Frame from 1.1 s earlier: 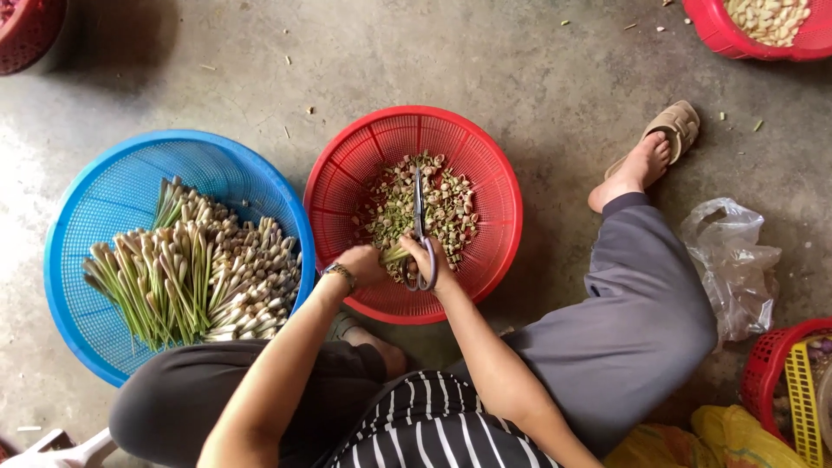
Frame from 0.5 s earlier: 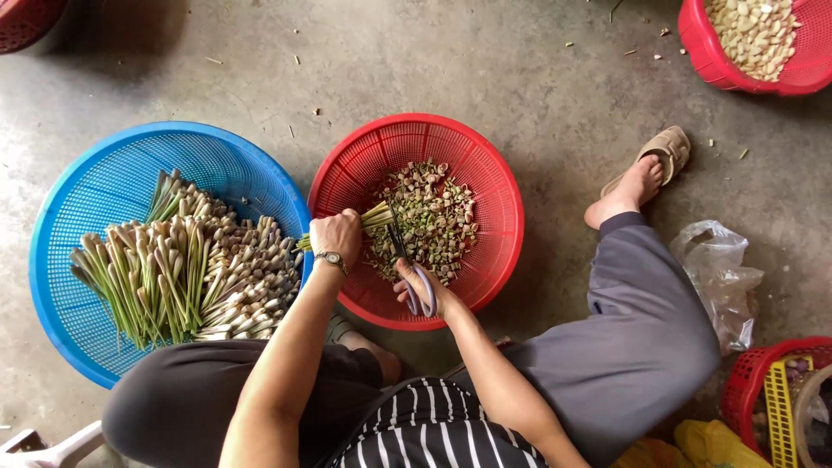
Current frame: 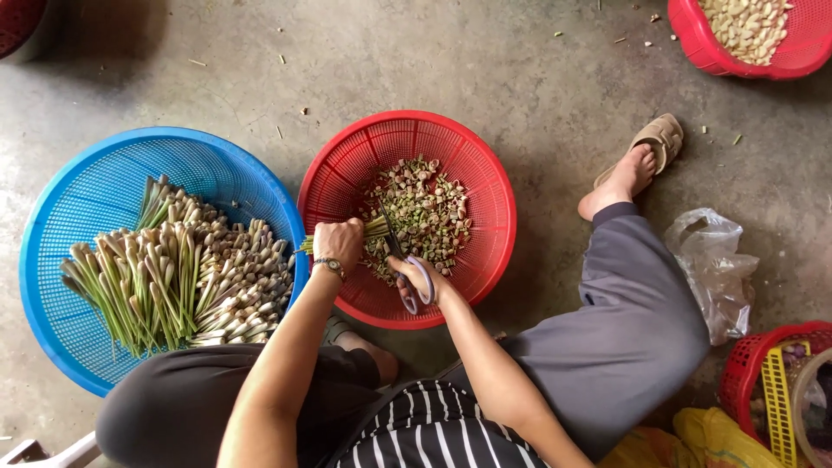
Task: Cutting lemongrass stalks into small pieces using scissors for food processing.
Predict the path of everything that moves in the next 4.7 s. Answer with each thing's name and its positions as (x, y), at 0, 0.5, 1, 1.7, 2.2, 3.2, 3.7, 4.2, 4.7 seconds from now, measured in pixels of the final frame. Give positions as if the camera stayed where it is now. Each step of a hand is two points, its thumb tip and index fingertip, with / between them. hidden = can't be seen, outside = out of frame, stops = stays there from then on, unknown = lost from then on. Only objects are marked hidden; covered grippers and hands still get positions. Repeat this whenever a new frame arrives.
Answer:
scissors with lilac handles: (402, 259) (402, 265) (396, 258) (398, 263) (397, 266) (394, 263) (411, 239) (418, 251) (425, 271)
small bunch of lemongrass stalks: (346, 235) (340, 232) (343, 237) (339, 228) (344, 242) (343, 243) (385, 258) (385, 271) (365, 242)
left hand: (349, 236)/(348, 236) (342, 227)/(341, 228) (351, 231)/(348, 230) (342, 220)/(341, 221) (356, 237)/(354, 238) (352, 237)/(350, 239) (392, 274)/(380, 262) (388, 276)/(378, 275) (366, 249)/(363, 245)
right hand: (390, 256)/(393, 272) (391, 256)/(394, 278) (385, 247)/(384, 271) (388, 251)/(387, 276) (386, 258)/(390, 277) (385, 260)/(390, 275) (385, 245)/(397, 247) (391, 254)/(401, 262) (417, 267)/(415, 274)

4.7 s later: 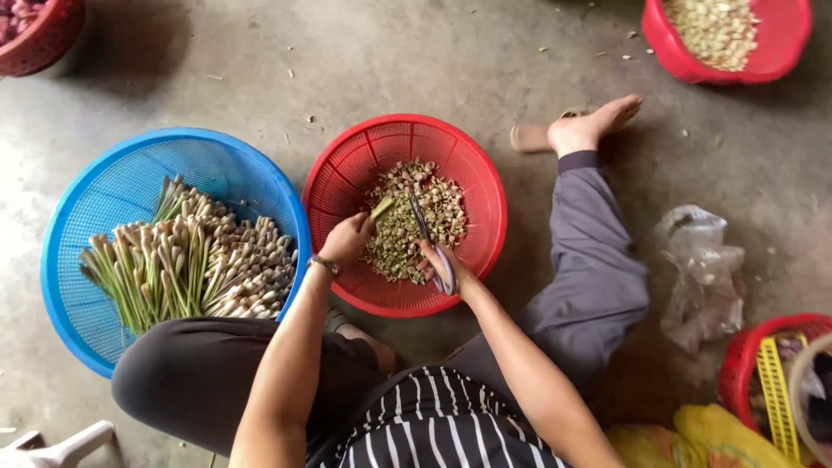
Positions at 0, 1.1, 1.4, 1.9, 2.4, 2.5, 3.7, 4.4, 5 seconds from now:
scissors with lilac handles: (430, 243) (415, 246) (409, 243) (407, 247) (408, 247) (414, 244) (437, 226) (439, 219) (431, 211)
small bunch of lemongrass stalks: (373, 216) (369, 213) (377, 224) (365, 213) (374, 218) (375, 217) (380, 225) (407, 241) (382, 225)
left hand: (375, 221)/(371, 221) (374, 216)/(369, 217) (386, 222)/(380, 224) (375, 213)/(370, 219) (389, 215)/(379, 221) (390, 213)/(380, 220) (391, 230)/(385, 229) (410, 254)/(402, 250) (388, 235)/(383, 242)
right hand: (423, 237)/(420, 249) (405, 238)/(408, 254) (400, 235)/(402, 250) (400, 242)/(399, 260) (400, 246)/(404, 259) (403, 243)/(407, 257) (424, 235)/(424, 225) (412, 232)/(420, 221) (416, 220)/(416, 217)

